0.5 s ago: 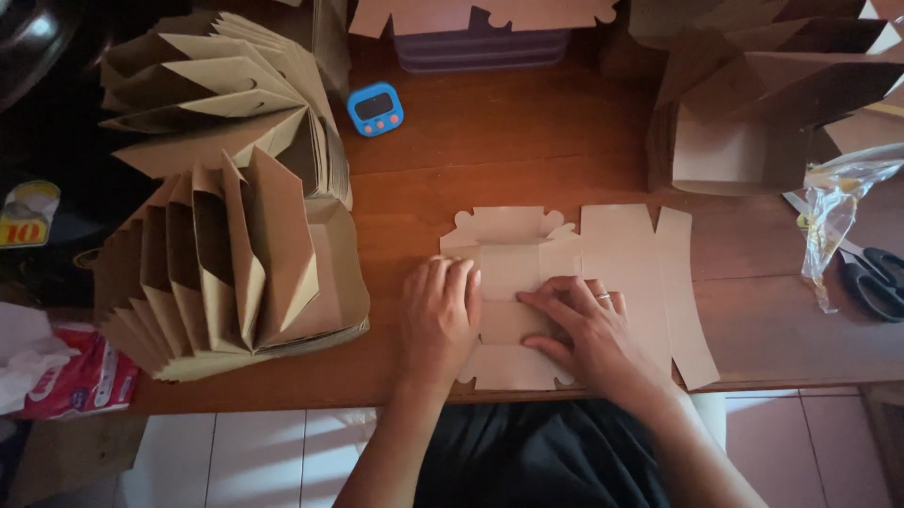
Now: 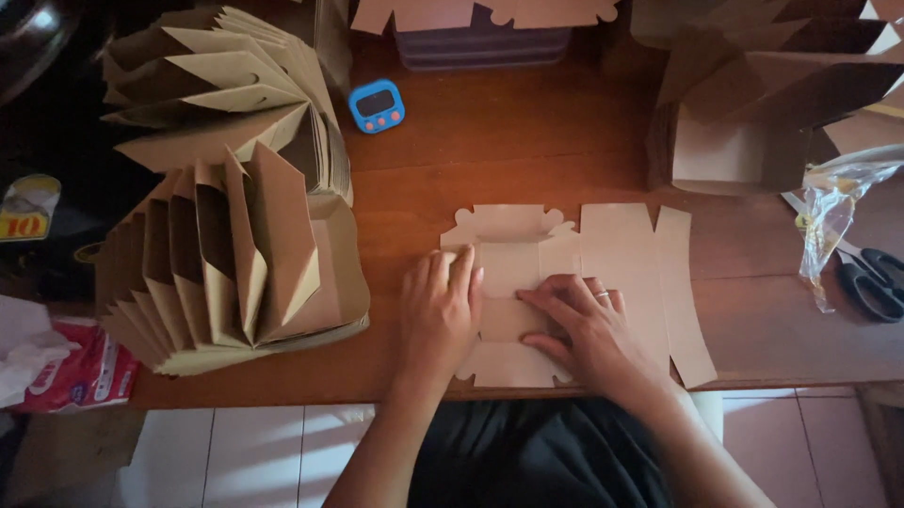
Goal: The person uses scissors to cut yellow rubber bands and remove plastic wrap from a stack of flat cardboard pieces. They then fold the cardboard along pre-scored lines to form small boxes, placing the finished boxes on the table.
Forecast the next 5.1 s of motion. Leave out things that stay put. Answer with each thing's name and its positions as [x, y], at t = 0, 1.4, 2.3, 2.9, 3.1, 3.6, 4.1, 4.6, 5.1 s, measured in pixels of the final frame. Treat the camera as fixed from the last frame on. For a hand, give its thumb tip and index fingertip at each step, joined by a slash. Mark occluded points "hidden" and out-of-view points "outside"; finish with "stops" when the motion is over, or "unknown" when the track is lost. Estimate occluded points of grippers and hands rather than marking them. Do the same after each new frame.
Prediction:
left hand: [481, 274]/[473, 251] [502, 255]/[494, 231] [502, 256]/[490, 262] [500, 258]/[490, 262] [500, 261]/[493, 263] [503, 259]/[497, 262] [504, 259]/[499, 260] [528, 242]/[515, 234] [634, 293]/[625, 261]
right hand: [522, 345]/[525, 298] [537, 338]/[540, 291] [546, 255]/[557, 230] [606, 255]/[613, 210] [603, 257]/[611, 208] [605, 257]/[621, 212] [623, 252]/[630, 265] [604, 279]/[609, 263] [676, 250]/[672, 229]

